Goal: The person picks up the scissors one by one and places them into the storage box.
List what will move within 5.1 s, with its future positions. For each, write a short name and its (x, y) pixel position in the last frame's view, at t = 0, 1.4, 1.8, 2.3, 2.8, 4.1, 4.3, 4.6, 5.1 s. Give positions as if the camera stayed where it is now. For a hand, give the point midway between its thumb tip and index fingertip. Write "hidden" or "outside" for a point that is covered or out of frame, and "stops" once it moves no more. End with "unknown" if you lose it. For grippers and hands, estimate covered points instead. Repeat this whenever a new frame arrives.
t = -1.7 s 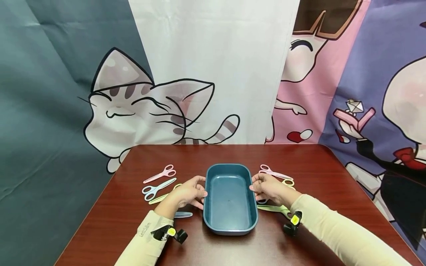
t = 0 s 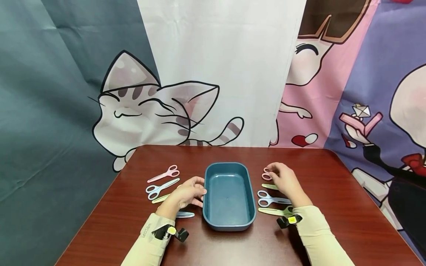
pink scissors: (272, 175) (277, 173) (271, 167) (252, 168) (233, 170) (222, 172) (222, 175) (223, 178) (223, 182)
right hand: (269, 172) (282, 177) (277, 171) (257, 171) (238, 172) (226, 172) (226, 175) (227, 178) (225, 181)

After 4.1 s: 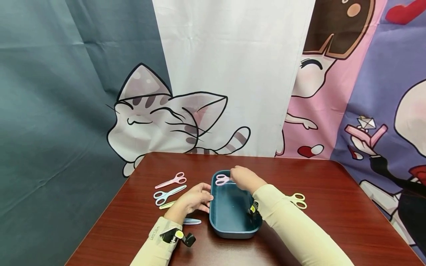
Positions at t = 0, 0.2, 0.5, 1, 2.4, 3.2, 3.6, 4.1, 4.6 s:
pink scissors: (229, 180) (229, 182) (230, 186) (230, 189) stops
green scissors: (292, 199) (292, 199) (292, 199) (292, 199) (292, 199) (288, 198) (289, 198) (287, 194) (275, 183)
right hand: (233, 180) (233, 183) (233, 186) (232, 189) (238, 177) (286, 199) (286, 201) (285, 196) (272, 185)

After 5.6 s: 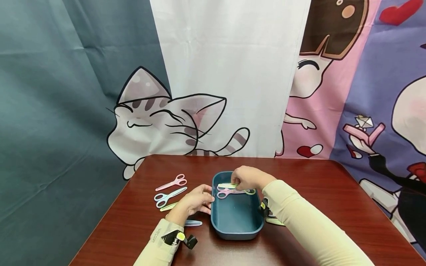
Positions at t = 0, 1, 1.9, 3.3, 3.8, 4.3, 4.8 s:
green scissors: (238, 187) (236, 199) (236, 201) stops
light blue scissors: (280, 209) (280, 209) (280, 209) (280, 209) (281, 209) (281, 208) (276, 191)
right hand: (235, 188) (233, 201) (233, 201) (278, 203) (282, 211) (282, 211) (277, 195)

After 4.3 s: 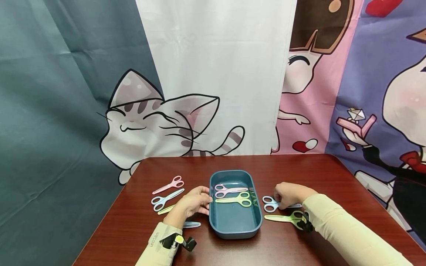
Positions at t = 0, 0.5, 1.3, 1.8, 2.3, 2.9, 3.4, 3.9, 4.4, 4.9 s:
light blue scissors: (279, 204) (273, 188) (250, 181) (231, 191) (232, 204) (231, 209) stops
right hand: (280, 207) (274, 191) (252, 184) (233, 193) (232, 206) (231, 210) (231, 212) (231, 211) (231, 210) (252, 193)

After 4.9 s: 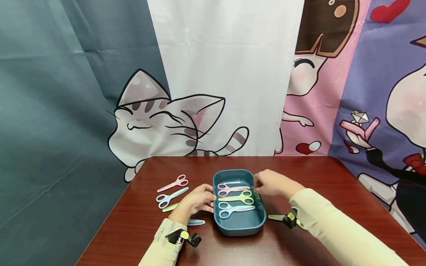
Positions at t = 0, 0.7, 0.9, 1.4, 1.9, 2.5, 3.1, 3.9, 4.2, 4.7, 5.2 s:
green scissors: (286, 218) (294, 219) (294, 220) (290, 208) (284, 191) (255, 199) (244, 215) (242, 222) (242, 221) (246, 224) (246, 224)
right hand: (256, 192) (288, 221) (290, 221) (286, 210) (279, 194) (252, 200) (241, 214) (239, 225) (240, 224) (243, 196) (255, 188)

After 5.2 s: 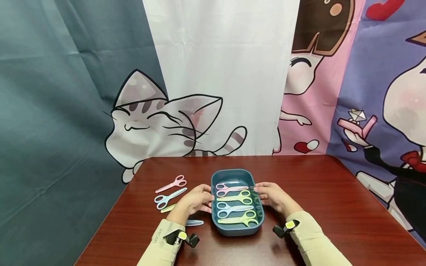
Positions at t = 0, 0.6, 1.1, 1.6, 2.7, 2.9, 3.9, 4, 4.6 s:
pink scissors: (173, 183) (173, 183) (173, 183) (173, 183) (174, 181) (178, 176) (223, 174) (226, 174) (240, 182)
left hand: (213, 195) (216, 198) (212, 194) (167, 179) (170, 186) (174, 180) (219, 177) (222, 178) (235, 186)
right hand: (254, 188) (258, 195) stops

